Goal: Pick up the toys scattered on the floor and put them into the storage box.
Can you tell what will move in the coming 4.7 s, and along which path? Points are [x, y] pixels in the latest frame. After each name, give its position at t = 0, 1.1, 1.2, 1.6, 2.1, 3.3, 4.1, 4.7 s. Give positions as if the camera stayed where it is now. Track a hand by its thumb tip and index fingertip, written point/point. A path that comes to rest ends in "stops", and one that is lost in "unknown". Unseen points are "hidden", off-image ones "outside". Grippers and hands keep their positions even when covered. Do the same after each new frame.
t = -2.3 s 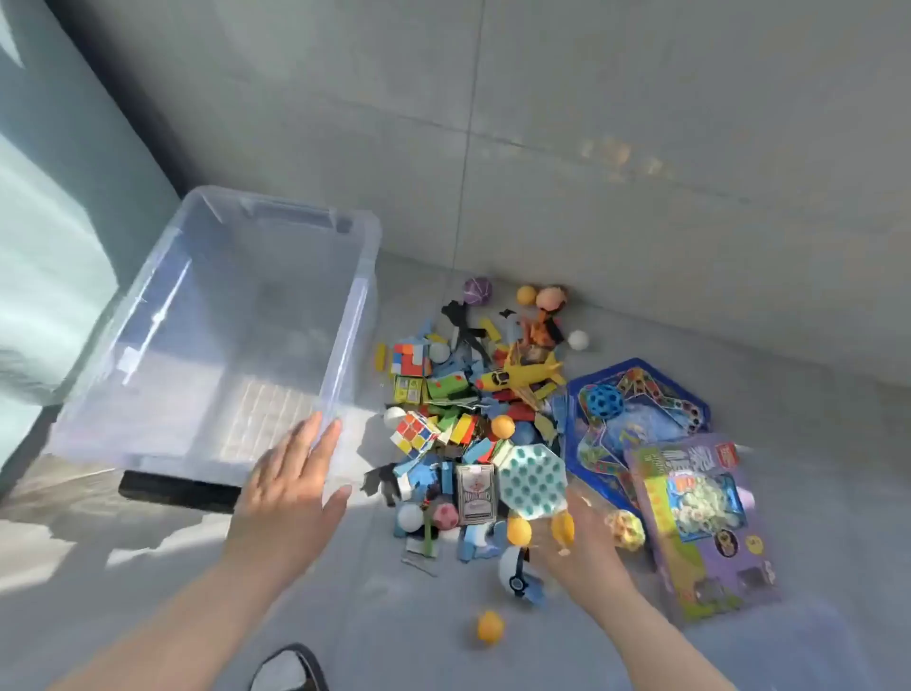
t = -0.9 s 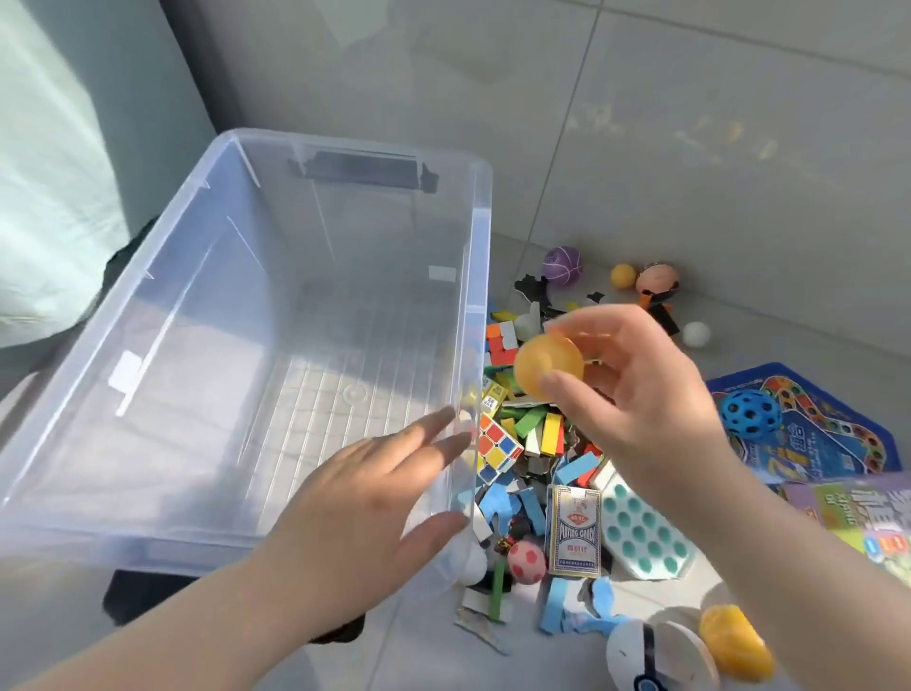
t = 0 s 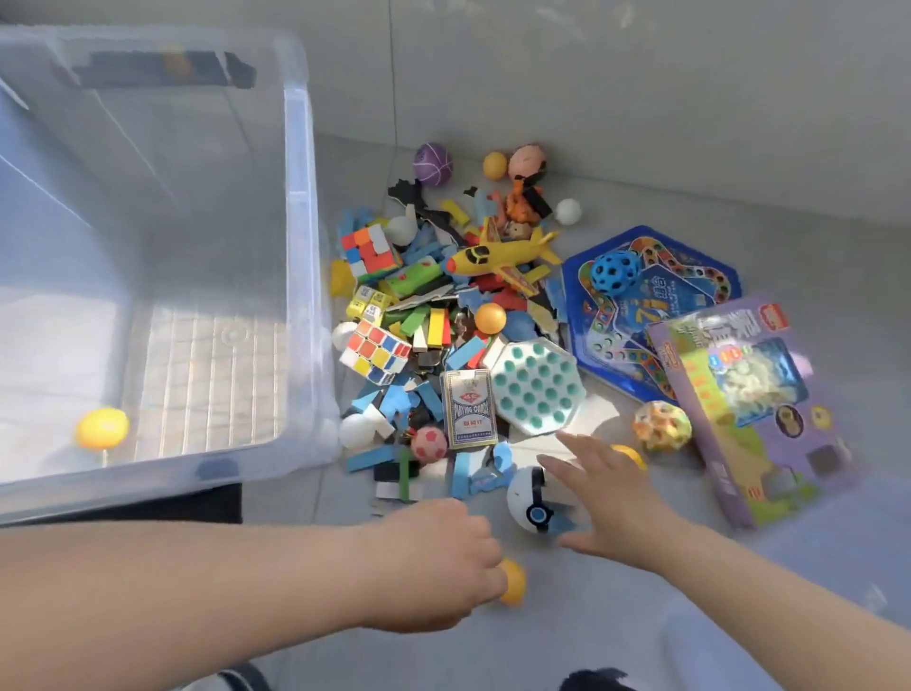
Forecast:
orange ping-pong ball: [508, 581] [334, 307] [156, 244] [155, 369] [155, 459] stops
white Poke Ball toy: [539, 500] [526, 486] [527, 449] [116, 197] [274, 412] stops
playing card box: [468, 407] [468, 407] [468, 407] [468, 407] hidden [476, 408] [520, 370] [98, 298]
white and teal pop-it toy: [537, 386] [537, 386] [537, 386] [537, 386] [537, 386] [537, 386] [532, 358] [447, 186]
small yellow basketball: [626, 459] [626, 459] [626, 459] hidden hidden [577, 437] [575, 411] [540, 240]
left hand: [458, 616]/[453, 592] [375, 306]/[399, 274] [219, 248]/[224, 215] [112, 387]/[131, 371] [74, 296]/[79, 291] [488, 412]/[452, 350] [521, 346]/[525, 326] [86, 280]/[96, 250]
right hand: [562, 597]/[555, 489] [521, 559]/[514, 461] [499, 485]/[501, 397] [10, 245]/[48, 104] [165, 344]/[185, 316] [557, 400]/[582, 394] [562, 379]/[566, 387] [514, 178]/[518, 219]

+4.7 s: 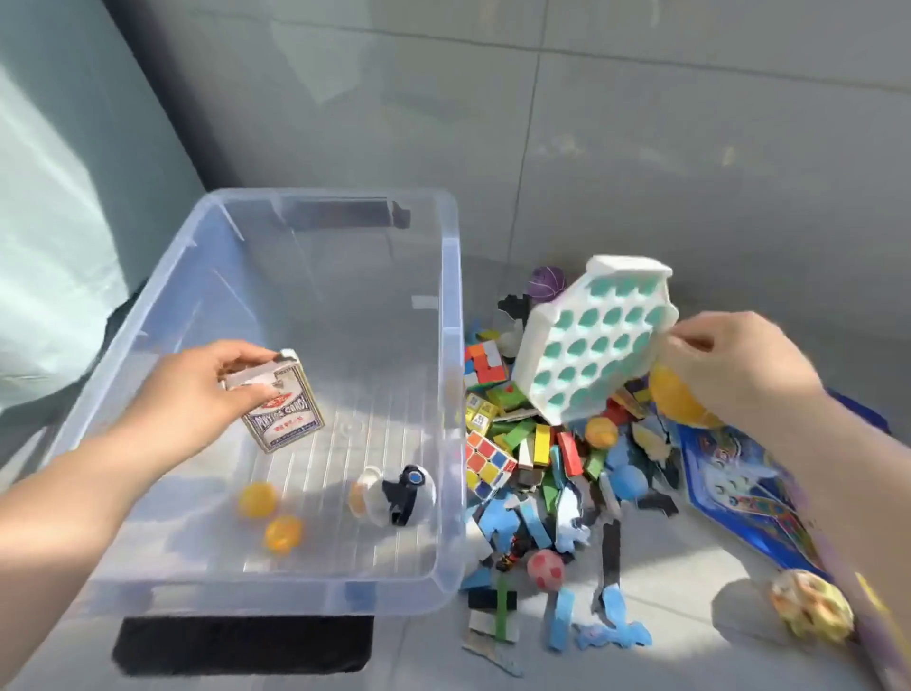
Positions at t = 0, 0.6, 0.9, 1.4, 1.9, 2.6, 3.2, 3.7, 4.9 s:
playing card box: [276, 402] [289, 459] [288, 446] stops
white and teal pop-it toy: [595, 339] [339, 514] [323, 508] stops
small yellow basketball: [686, 395] [483, 443] [409, 461] [305, 383] stops
small pink soccer ball: [545, 570] [545, 570] [545, 570] [545, 570] [577, 573] [629, 578] [306, 394] [306, 506] [306, 506]
multicolored holey ball: [811, 606] [811, 606] [811, 606] [811, 606] [853, 660] [857, 680] [410, 419] [404, 515] [404, 515]
small blue ball: [628, 483] hidden hidden hidden hidden hidden hidden hidden [727, 657]
left hand: [273, 388]/[289, 366] [275, 438]/[291, 415] [293, 417]/[308, 398] [679, 492]/[694, 494] [581, 569]/[598, 525] [646, 582]/[644, 539] [328, 407]/[331, 389] [299, 446]/[321, 442] [591, 623]/[558, 566]
right hand: [661, 336]/[660, 370] [372, 452]/[376, 454] [359, 387]/[333, 380] outside/[698, 623] [782, 679]/[858, 646] [827, 683]/[882, 660] [400, 466]/[416, 379] [556, 437]/[533, 422] [701, 634]/[733, 653]

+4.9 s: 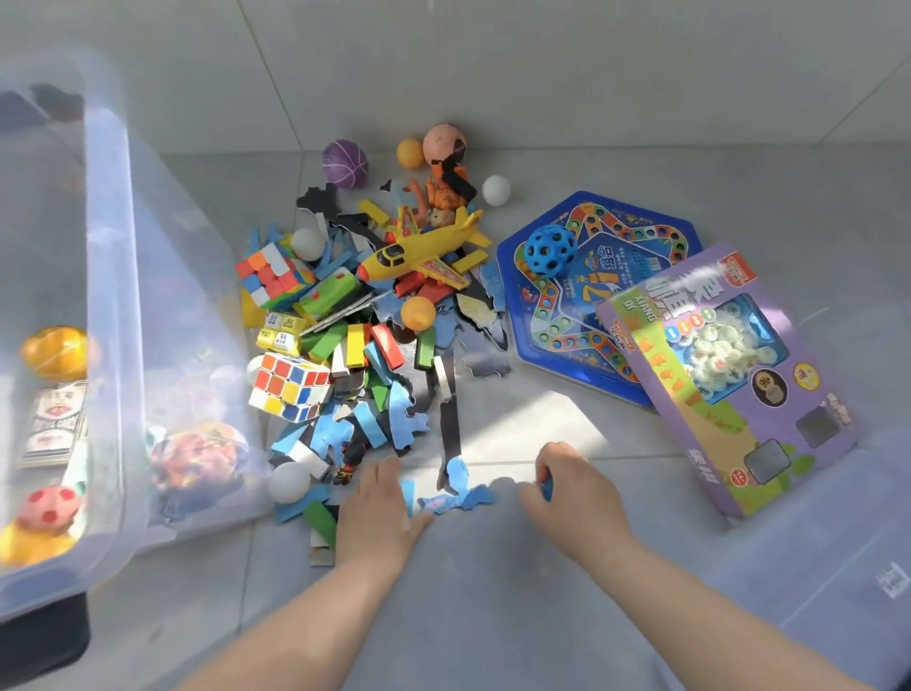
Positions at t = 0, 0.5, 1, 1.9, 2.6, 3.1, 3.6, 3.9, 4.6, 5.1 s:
light blue block: [407, 496] [417, 455] [31, 346] [103, 440] [103, 440] hidden hidden hidden hidden hidden
small blue ball: [547, 487] hidden hidden hidden [28, 306] stops
long black-backed puzzle piece: [450, 427] [450, 431] [478, 427] outside [103, 414] stops
white-edged Rubik's cube: [289, 386] [289, 386] [289, 386] hidden hidden [312, 379] [226, 224] outside [23, 536] [23, 536]
handful of colored blocks: hidden hidden hidden hidden hidden [351, 343] [365, 350] [361, 340] [141, 421] [166, 410]
left hand: [431, 499]/[399, 457] [415, 444]/[406, 440] [67, 353]/[10, 328] outside [321, 371]/[328, 322] [303, 399]/[283, 352] [261, 274]/[254, 155] outside outside [39, 317]/[14, 361]
right hand: [526, 475]/[543, 484] [433, 428]/[467, 407] [445, 426]/[463, 418] outside [363, 414]/[358, 319] [335, 392]/[312, 318] [359, 400]/[341, 349] [329, 343]/[318, 310] [36, 378]/[32, 367] [286, 326]/[270, 278]

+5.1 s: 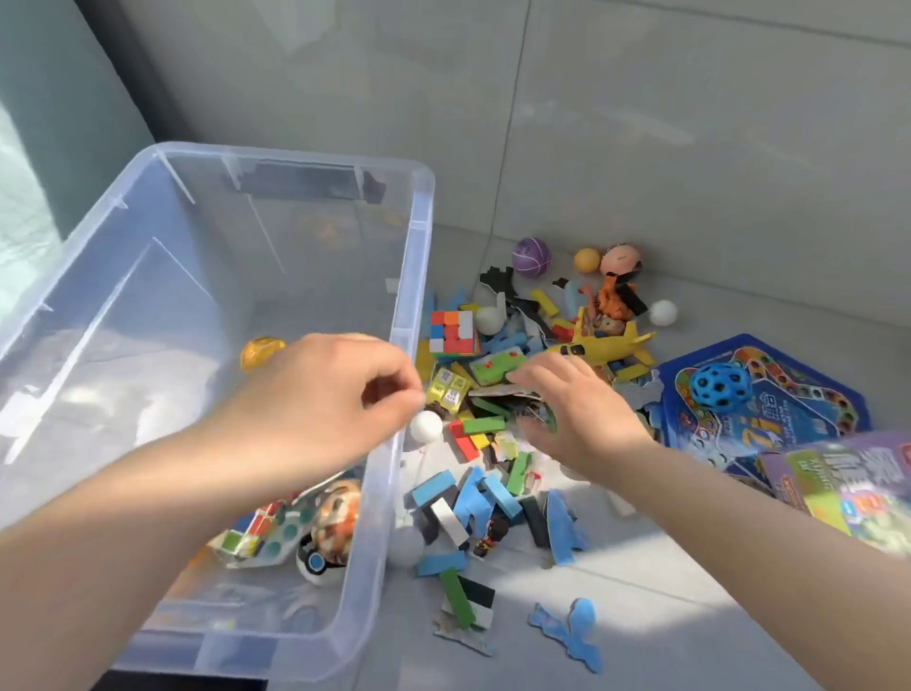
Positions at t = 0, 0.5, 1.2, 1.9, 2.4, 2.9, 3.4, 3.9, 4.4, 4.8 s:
handful of blue blocks: [467, 494] [466, 490] [477, 497] [563, 270] [205, 363] hidden hidden hidden hidden hidden
bunch of blue and black puzzle pieces: [620, 399] [620, 399] [597, 402] [674, 331] [350, 265] [326, 390] [326, 390] [326, 390] [326, 390] hidden
orange ping-pong ball: [610, 455] [610, 455] [619, 426] [629, 395] [346, 364] [353, 388] stops
yellow toy airplane: [601, 348] [601, 348] [601, 348] [601, 348] [601, 348] [601, 348] [601, 348] [595, 354] [348, 167] [270, 364]
left hand: [447, 385]/[427, 416] [551, 533]/[490, 444] [531, 529]/[509, 497] [652, 254]/[613, 274] [270, 381]/[250, 360] [286, 406]/[300, 397] [425, 370]/[421, 271] [379, 297]/[377, 216] [310, 367]/[331, 343] [418, 449]/[424, 469]
right hand: [514, 407]/[504, 359] [582, 458]/[626, 380] [586, 490]/[583, 427] [661, 333]/[647, 300] [327, 278]/[296, 247] [376, 327]/[365, 270] [597, 382]/[605, 317] [568, 362]/[564, 331] [335, 213]/[316, 161] [406, 281]/[362, 268]

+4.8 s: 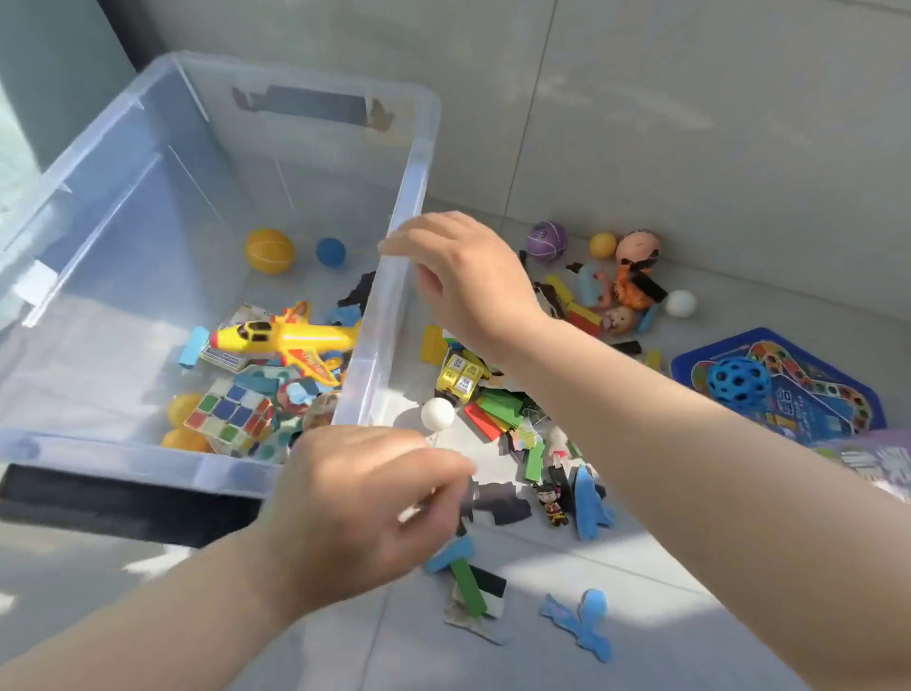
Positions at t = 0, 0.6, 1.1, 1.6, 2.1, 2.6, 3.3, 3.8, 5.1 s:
white ping-pong ball: [426, 524] [422, 508] [419, 495] hidden hidden hidden [519, 449] [165, 272] [229, 403]
black puzzle piece with white block: [454, 498] [454, 498] [454, 498] [454, 498] [454, 498] [447, 511] [575, 442] [247, 246] hidden
bunch of blue puzzle pieces and blocks: [579, 623] [576, 625] [513, 563] [487, 501] [472, 608] [447, 596] [535, 515] [497, 306] [369, 360]
white block with pale puzzle piece: [478, 613] [478, 613] [478, 613] [478, 613] [478, 613] [478, 613] [478, 613] [478, 613] [503, 612]
left hand: [457, 445]/[461, 466] [391, 597]/[447, 554] [432, 492]/[439, 471] [438, 483]/[446, 462] [438, 499]/[438, 481] [423, 506]/[427, 501] [572, 449]/[568, 432] [250, 260]/[234, 240] outside/[497, 587]
right hand: [432, 263]/[385, 248] outside/[575, 617] [540, 611]/[545, 580] [503, 494]/[502, 452] [479, 610]/[480, 586] [449, 607]/[451, 521] [533, 549]/[536, 529] [463, 343]/[476, 329] [551, 516]/[574, 444]

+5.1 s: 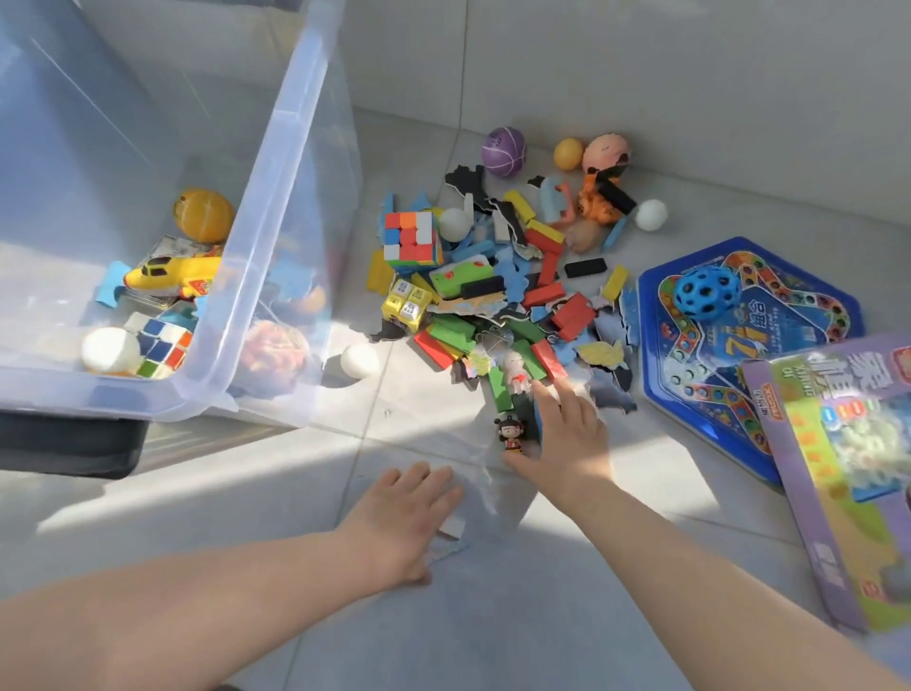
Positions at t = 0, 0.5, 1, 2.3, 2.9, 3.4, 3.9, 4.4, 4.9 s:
white block with pale puzzle piece: [450, 534] [463, 547] [462, 488] hidden hidden hidden hidden hidden hidden
small figurine with blue puzzle piece: [517, 430] [516, 415] [538, 458] hidden hidden [155, 301] [155, 301] hidden hidden
white ping-pong ball: [359, 360] [359, 360] [359, 360] [359, 360] [368, 357] [375, 353] [382, 368] [392, 386] [97, 210]
red block: [433, 349] [433, 349] [433, 349] [433, 349] [433, 349] [433, 349] [421, 347] [416, 376] [123, 147]
white block: hidden hidden hidden hidden hidden [558, 427] [588, 404] hidden hidden
small black puzzle piece: hidden hidden hidden hidden [559, 427] [545, 420] [545, 420] [514, 408] [391, 266]
left hand: [426, 661]/[445, 511] [441, 513]/[453, 496] [439, 468]/[440, 462] [57, 208]/[110, 161] [391, 353]/[368, 307] [380, 355]/[377, 333] [443, 353]/[403, 341] [417, 383]/[411, 368] [184, 175]/[192, 127]
right hand: [501, 439]/[527, 366] [495, 414]/[542, 350] [536, 396]/[542, 396] [402, 247]/[434, 197] [545, 431]/[586, 383] [554, 428]/[561, 419] [581, 403]/[581, 398] [515, 431]/[541, 416] [453, 319]/[448, 309]

